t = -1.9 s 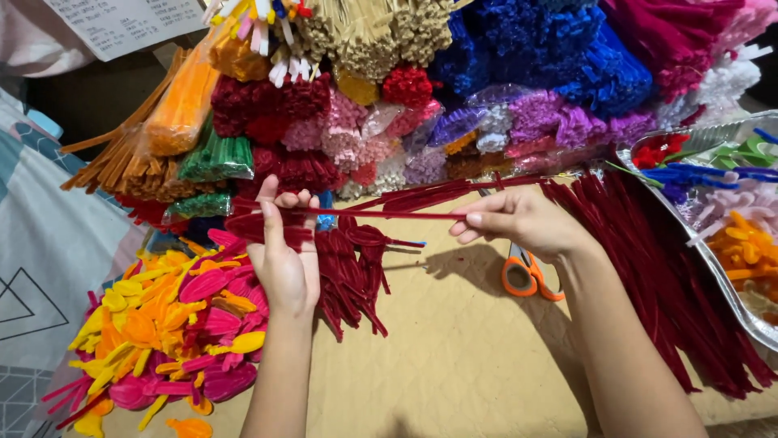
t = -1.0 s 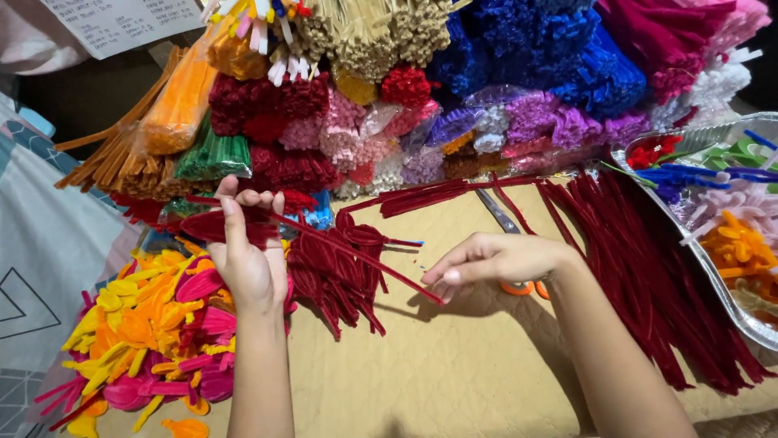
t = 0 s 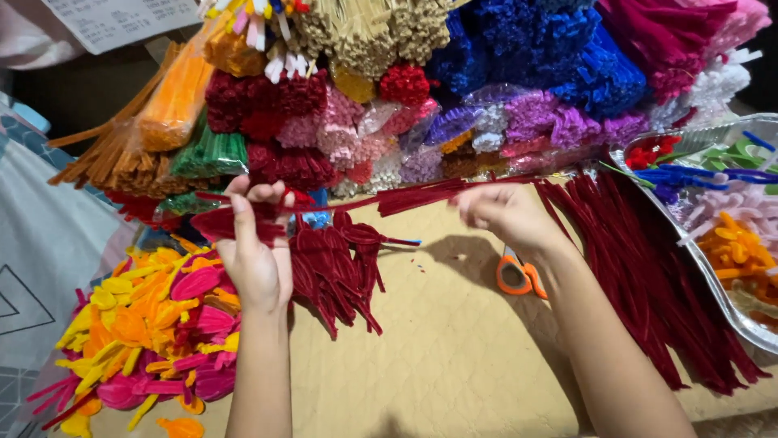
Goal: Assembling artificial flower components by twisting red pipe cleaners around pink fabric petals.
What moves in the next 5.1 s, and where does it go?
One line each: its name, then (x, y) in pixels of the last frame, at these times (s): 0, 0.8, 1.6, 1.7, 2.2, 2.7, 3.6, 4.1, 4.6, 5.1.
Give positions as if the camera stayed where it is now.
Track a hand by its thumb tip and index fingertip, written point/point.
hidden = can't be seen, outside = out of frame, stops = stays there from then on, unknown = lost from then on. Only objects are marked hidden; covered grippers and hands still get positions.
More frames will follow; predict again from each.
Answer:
dark red pipe-cleaner petal: (225, 224) (325, 232) (384, 243) (385, 244) (319, 232) (315, 232) (351, 230) (370, 235) (394, 255) (382, 252)
long dark red pipe cleaner: (340, 207) (432, 212) (431, 281) (432, 281) (387, 224) (386, 220) (400, 233) (423, 213) (426, 238) (425, 237)
left hand: (237, 199)/(245, 180) (327, 208)/(339, 189) (414, 219)/(425, 219) (415, 220)/(426, 220) (323, 207)/(332, 190) (319, 207)/(328, 189) (378, 218)/(391, 202) (391, 230)/(394, 222) (419, 257)/(436, 250) (407, 255)/(421, 249)
right hand: (466, 213)/(453, 206) (497, 171)/(495, 157) (413, 231)/(434, 213) (412, 233)/(433, 216) (389, 257)/(395, 226) (396, 250)/(400, 228) (403, 249)/(397, 243) (422, 218)/(424, 210) (433, 211)/(431, 212) (431, 226)/(428, 224)

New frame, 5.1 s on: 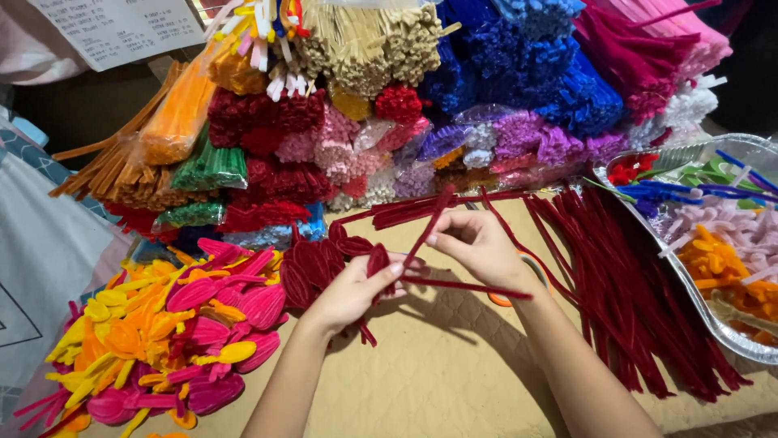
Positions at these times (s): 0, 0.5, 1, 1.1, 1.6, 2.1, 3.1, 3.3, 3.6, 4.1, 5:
dark red pipe-cleaner petal: (378, 264) (385, 269) (372, 255) (362, 251) (388, 272) (354, 249) (388, 276) (391, 289) stops
long dark red pipe cleaner: (419, 249) (359, 266) (405, 220) (405, 233) (408, 253) (434, 315) (424, 299) (425, 335) (431, 243) (413, 279) (400, 288)
left hand: (403, 267)/(416, 261) (408, 268)/(420, 277) (396, 248)/(407, 235) (389, 240)/(399, 226) (416, 272)/(427, 276) (378, 248)/(395, 238) (397, 286)/(409, 287) (412, 296)/(425, 301) (406, 295)/(423, 307) (400, 309)/(404, 336) (396, 302)/(394, 314)
right hand: (426, 239)/(422, 236) (408, 249)/(405, 229) (437, 208)/(435, 201) (415, 226)/(415, 218) (409, 245)/(404, 245) (407, 284)/(414, 293) (396, 270)/(397, 284) (392, 269)/(388, 269) (465, 200)/(455, 195) (400, 291)/(401, 288) (389, 281)/(391, 281)

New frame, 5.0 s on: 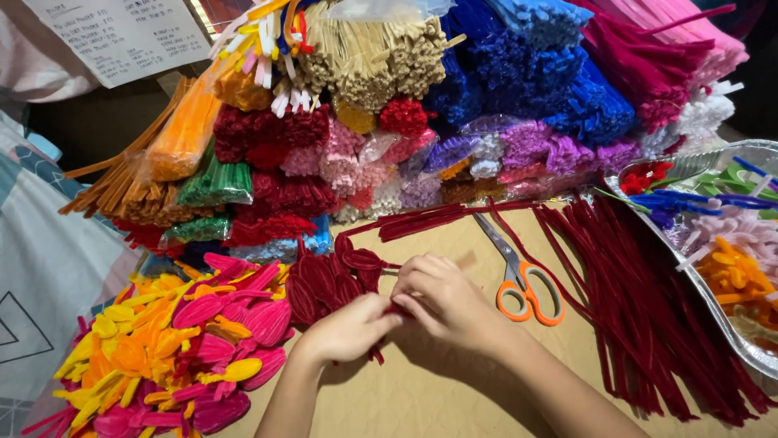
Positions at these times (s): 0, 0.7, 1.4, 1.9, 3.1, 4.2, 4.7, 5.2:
dark red pipe-cleaner petal: (395, 310) (390, 310) (392, 330) (392, 297) (387, 301) (400, 307) (421, 313) (423, 288)
long dark red pipe cleaner: (407, 305) (402, 302) (418, 312) (422, 289) (426, 305) (446, 302) (430, 260) (435, 291)
left hand: (403, 318)/(401, 331) (397, 316)/(395, 330) (407, 341)/(417, 356) (418, 295)/(422, 291) (396, 279)/(399, 285) (425, 300)/(420, 309) (438, 306)/(431, 304) (428, 292)/(415, 251)
right hand: (395, 299)/(398, 299) (391, 310)/(397, 310) (407, 324)/(399, 324) (423, 287)/(427, 291) (430, 303)/(423, 295) (444, 298)/(429, 291) (438, 296)/(450, 305) (437, 287)/(443, 287)

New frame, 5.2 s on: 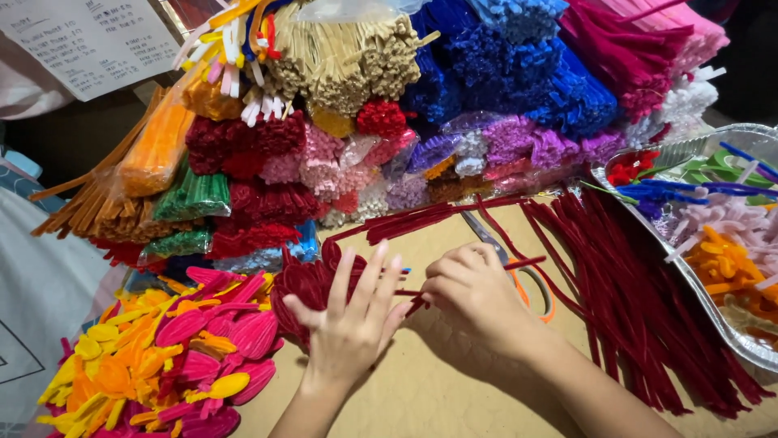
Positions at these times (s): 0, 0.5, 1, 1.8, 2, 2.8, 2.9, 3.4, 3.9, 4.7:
dark red pipe-cleaner petal: (407, 296) (417, 331) (409, 318) (362, 306) (358, 310) (438, 373) (441, 374) (423, 335) (364, 307) (346, 318)
long dark red pipe cleaner: (419, 298) (431, 314) (430, 295) (408, 342) (406, 344) (404, 422) (410, 423) (413, 398) (412, 342) hidden
left hand: (413, 299)/(397, 258) (441, 341)/(455, 338) (428, 326)/(449, 321) (388, 289)/(406, 252) (384, 293)/(395, 252) (460, 402)/(482, 405) (466, 400)/(489, 415) (444, 353)/(454, 336) (392, 290)/(414, 259) (364, 294)/(373, 248)
right hand: (422, 294)/(428, 293) (424, 311)/(427, 316) (446, 296)/(421, 289) (411, 305)/(403, 295) (417, 298)/(404, 288) (439, 349)/(432, 365) (436, 349)/(429, 366) (439, 330)/(431, 330) (420, 296)/(418, 289) (387, 340)/(383, 299)

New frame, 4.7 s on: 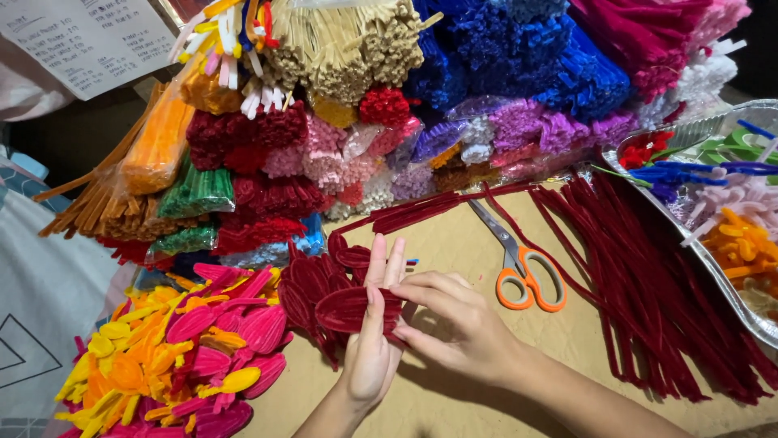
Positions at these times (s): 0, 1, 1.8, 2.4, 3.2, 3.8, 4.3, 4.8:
dark red pipe-cleaner petal: (354, 310) (358, 320) (414, 374) (424, 398) (443, 349) (458, 357) (421, 372) (418, 375)
left hand: (371, 286)/(379, 239) (383, 293)/(390, 244) (442, 361)/(428, 383) (453, 389)/(438, 403) (425, 367)/(428, 359) (448, 377)/(445, 362) (434, 340)/(438, 362) (433, 358)/(426, 375)
right hand: (396, 332)/(390, 291) (408, 317)/(402, 308) (460, 357)/(443, 346) (491, 373)/(480, 376) (431, 349)/(442, 348) (454, 343)/(456, 347) (442, 348)/(446, 340) (444, 366)/(445, 359)

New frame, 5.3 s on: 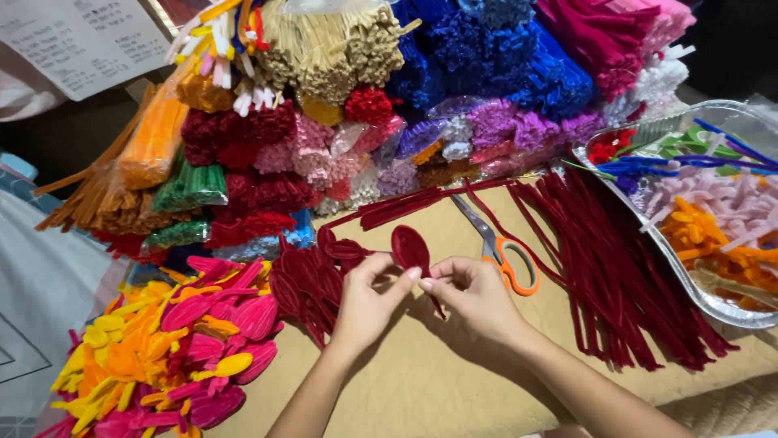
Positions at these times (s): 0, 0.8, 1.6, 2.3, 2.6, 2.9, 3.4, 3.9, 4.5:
dark red pipe-cleaner petal: (410, 251) (316, 253) (315, 265) hidden hidden hidden hidden hidden hidden
short dark red pipe cleaner: hidden hidden (390, 229) (395, 234) (375, 244) (358, 248) (380, 270) (403, 278) (363, 251)
left hand: (421, 273)/(413, 263) (475, 380)/(506, 364) (404, 280)/(412, 262) (367, 255)/(370, 239) (366, 249)/(371, 244) (325, 237)/(326, 227) (343, 242)/(357, 236) (385, 252)/(380, 244) (335, 243)/(338, 240)
right hand: (420, 291)/(421, 282) (333, 239)/(337, 257) (413, 227)/(414, 214) (409, 217)/(404, 213) (402, 254)/(392, 256) (398, 264)/(393, 263) (408, 227)/(396, 212) (389, 261)/(389, 232) (380, 261)/(380, 252)

